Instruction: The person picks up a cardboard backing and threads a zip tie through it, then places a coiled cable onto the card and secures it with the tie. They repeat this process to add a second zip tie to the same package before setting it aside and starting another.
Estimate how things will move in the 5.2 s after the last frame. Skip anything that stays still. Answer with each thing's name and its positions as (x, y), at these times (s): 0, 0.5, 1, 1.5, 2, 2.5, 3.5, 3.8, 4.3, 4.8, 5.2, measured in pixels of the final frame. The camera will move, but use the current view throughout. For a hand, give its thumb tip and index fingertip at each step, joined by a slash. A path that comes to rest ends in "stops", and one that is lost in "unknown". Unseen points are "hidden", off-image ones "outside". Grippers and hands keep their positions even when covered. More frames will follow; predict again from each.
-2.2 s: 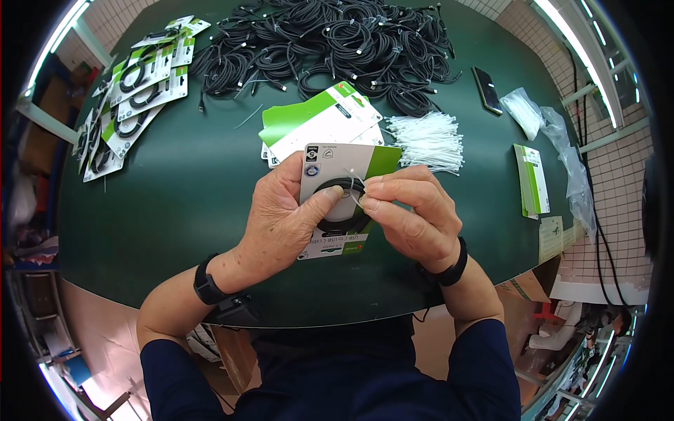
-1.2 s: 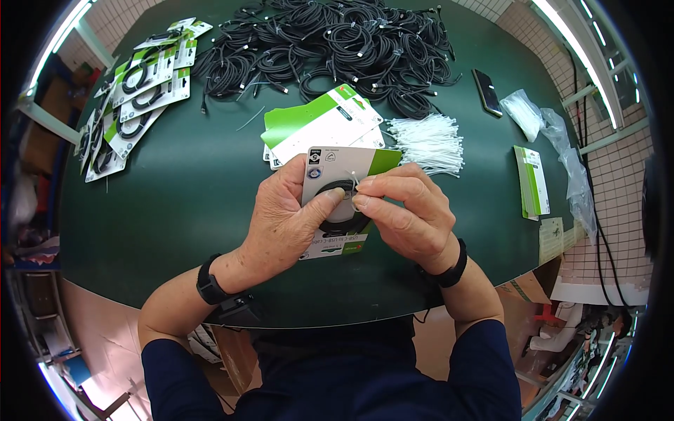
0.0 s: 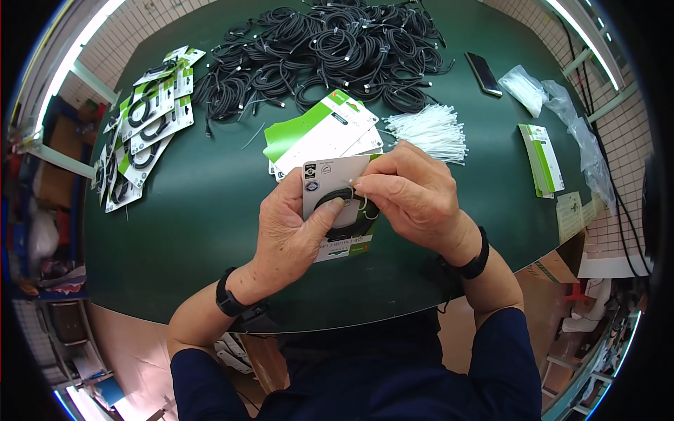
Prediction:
green and white cardboard backing card: (339, 206) (338, 207) (359, 220) (360, 224) (356, 223) (355, 229) (320, 197) (335, 194) (342, 180) (337, 178) (351, 172)
coiled black cable: (344, 215) (344, 214) (359, 230) (362, 233) (358, 231) (356, 238) (322, 198) (337, 188) (343, 174) (338, 168) (350, 161)
white zip tie: (356, 195) (352, 195) (364, 227) (363, 228) (358, 223) (351, 223) (311, 171) (330, 157) (330, 149) (328, 143) (342, 132)
left hand: (338, 203)/(340, 170) (337, 203)/(338, 168) (347, 226)/(347, 202) (351, 229)/(347, 205) (345, 224)/(339, 198) (350, 232)/(341, 202) (295, 159)/(298, 149) (305, 157)/(298, 132) (345, 217)/(353, 193) (342, 199)/(347, 181) (340, 200)/(332, 179)
right hand: (366, 191)/(360, 183) (375, 184)/(367, 178) (365, 183)/(361, 190) (367, 194)/(365, 197) (357, 187)/(362, 199) (344, 177)/(357, 177) (355, 179)/(344, 163) (352, 172)/(341, 162) (358, 168)/(350, 154) (357, 165)/(355, 164) (379, 152)/(359, 148)

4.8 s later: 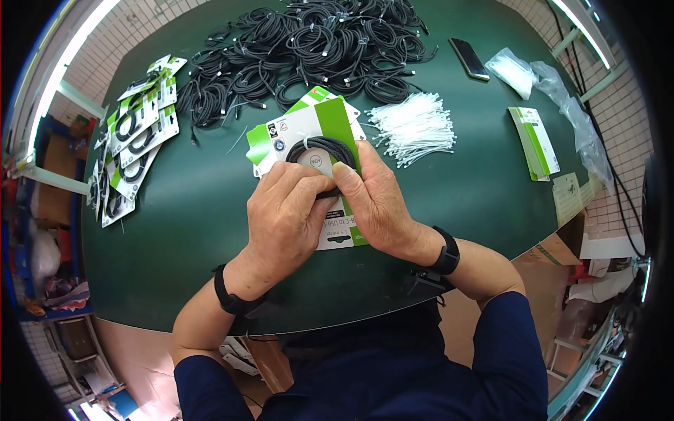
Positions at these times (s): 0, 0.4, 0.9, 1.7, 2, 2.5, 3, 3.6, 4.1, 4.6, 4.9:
green and white cardboard backing card: (319, 177) (333, 170) (324, 170) (333, 173) (330, 170) (327, 169) (335, 182) (102, 129) (132, 123) stops
coiled black cable: (319, 166) (328, 159) (321, 162) (330, 164) (327, 159) (326, 159) (333, 174) (96, 133) (126, 127) stops
white zip tie: (306, 142) (320, 130) (310, 138) (320, 138) (317, 132) (320, 129) hidden hidden hidden hidden hidden
left hand: (326, 198)/(329, 179) (323, 199)/(311, 179) (337, 192)/(332, 179) (330, 202)/(333, 182) (323, 199)/(323, 180) (311, 177)/(317, 164) (318, 194)/(323, 185) (88, 153)/(99, 144) (216, 126)/(210, 113) (194, 113)/(182, 105) (213, 119)/(207, 116)
right hand: (336, 163)/(337, 161) (359, 147)/(339, 145) (346, 166)/(335, 165) (354, 155)/(339, 147) (352, 152)/(338, 145) (353, 151)/(335, 142) (357, 147)/(342, 153) (347, 159)/(336, 161) (344, 173)/(336, 175) (337, 180)/(329, 181) (338, 180)/(331, 181)

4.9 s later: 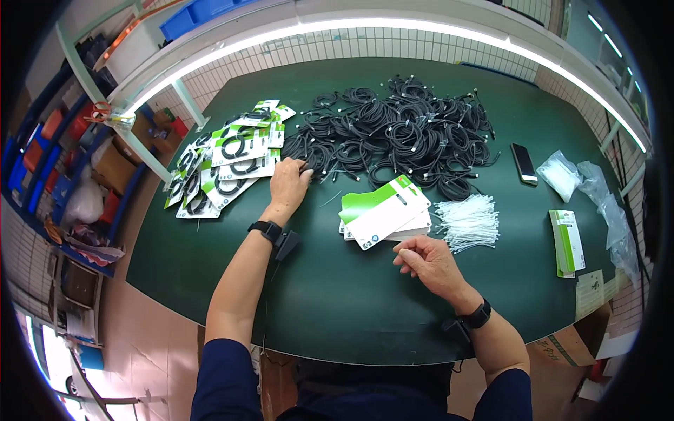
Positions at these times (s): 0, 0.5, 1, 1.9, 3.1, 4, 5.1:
coiled black cable: (307, 158) (304, 163) (398, 232) (412, 219) (390, 240) (389, 257) (386, 267)
left hand: (309, 173)/(304, 169) (294, 147)/(297, 149) (370, 215)/(384, 212) (369, 220)/(390, 204) (358, 216)/(384, 206) (386, 237)/(397, 229) (385, 269)/(396, 238)
right hand: (401, 251)/(395, 251) (401, 252)/(393, 251) (423, 235)/(408, 213) (433, 225)/(416, 213) (405, 238)/(388, 237) (401, 253)/(400, 274) (392, 270)/(395, 287)

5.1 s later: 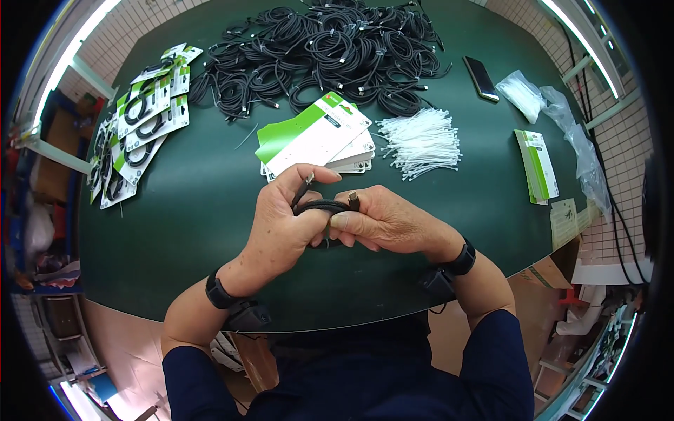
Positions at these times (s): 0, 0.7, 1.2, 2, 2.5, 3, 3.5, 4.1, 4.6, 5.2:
coiled black cable: (324, 214) (331, 205) (337, 217) (339, 176) (335, 173) (325, 173) (338, 194) (345, 204) (362, 161) (387, 138)
left hand: (325, 215)/(333, 172) (322, 212)/(333, 170) (324, 209)/(345, 184) (370, 236)/(357, 166) (355, 218)/(366, 184) (334, 217)/(347, 211) (337, 238)/(352, 230) (332, 243)/(340, 236) (332, 213)/(330, 184) (307, 176)/(304, 132)
right hand: (332, 217)/(342, 236) (345, 212)/(348, 219) (330, 245)/(348, 244) (341, 200)/(336, 205) (356, 178)/(353, 149) (369, 205)/(358, 156) (359, 219)/(359, 209) (366, 250)/(358, 218) (370, 203)/(371, 187) (387, 168)/(384, 152)

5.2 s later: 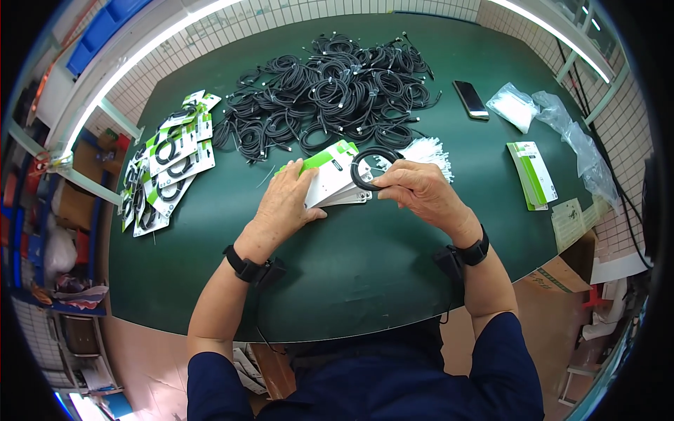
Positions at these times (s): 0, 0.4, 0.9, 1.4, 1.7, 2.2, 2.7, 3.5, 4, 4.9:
coiled black cable: (377, 169) (386, 152) (358, 180) (349, 183) (358, 171) (354, 196) (345, 214) (339, 214) (339, 207) (342, 216)
green and white cardboard backing card: (321, 175) (325, 175) (338, 227) (343, 226) (341, 219) (332, 233) (339, 226) (329, 226) (338, 218) (341, 229)
left hand: (318, 207)/(312, 169) (300, 199)/(309, 189) (311, 239)/(319, 232) (328, 236)/(331, 228) (340, 238)/(340, 224) (332, 230)/(350, 233) (345, 251)/(353, 242) (338, 240)/(344, 226) (330, 206)/(334, 205) (340, 209)/(346, 222)
right hand: (380, 194)/(375, 181) (387, 182)/(384, 169) (364, 211)/(360, 198) (348, 214)/(346, 202) (354, 201)/(353, 187) (355, 225)/(351, 216) (358, 245)/(350, 232) (350, 246)/(344, 234) (350, 240)/(348, 222) (359, 237)/(355, 227)

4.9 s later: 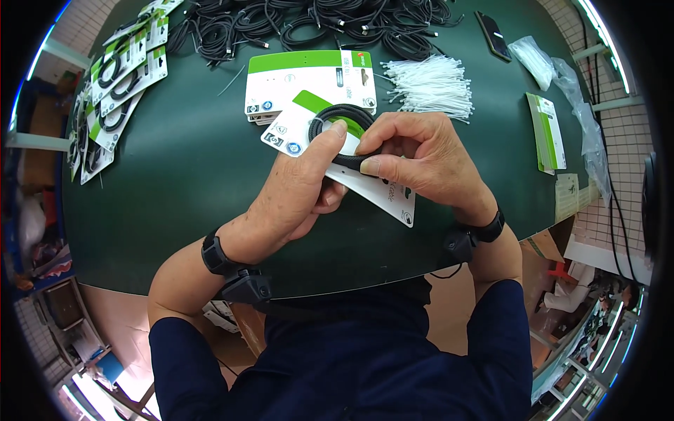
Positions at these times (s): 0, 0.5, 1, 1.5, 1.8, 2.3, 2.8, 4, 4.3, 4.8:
coiled black cable: (343, 137) (346, 140) (342, 140) (298, 99) (297, 103) (304, 109) (316, 128) (386, 214) (444, 241) (450, 241)
green and white cardboard backing card: (343, 156) (343, 158) (333, 140) (304, 105) (307, 108) (313, 112) (321, 128) (366, 200) (385, 234) (385, 240)
white zip tie: hidden hidden hidden hidden hidden hidden (442, 103) (477, 76) (444, 88) (420, 108)
left hand: (343, 127)/(348, 145) (342, 130)/(348, 140) (328, 146)/(330, 136) (290, 100)/(288, 93) (289, 104)/(285, 94) (295, 113)/(289, 100) (304, 137)/(298, 116) (354, 215)/(364, 184) (355, 227)/(384, 208) (358, 230)/(385, 215)
right hand: (366, 168)/(361, 153) (367, 182)/(364, 168) (357, 181)/(354, 165) (443, 101)/(441, 90) (440, 104)/(439, 98) (442, 105)/(439, 99) (443, 96)/(444, 98) (475, 64)/(471, 60) (449, 71)/(440, 62) (406, 113)/(396, 96)

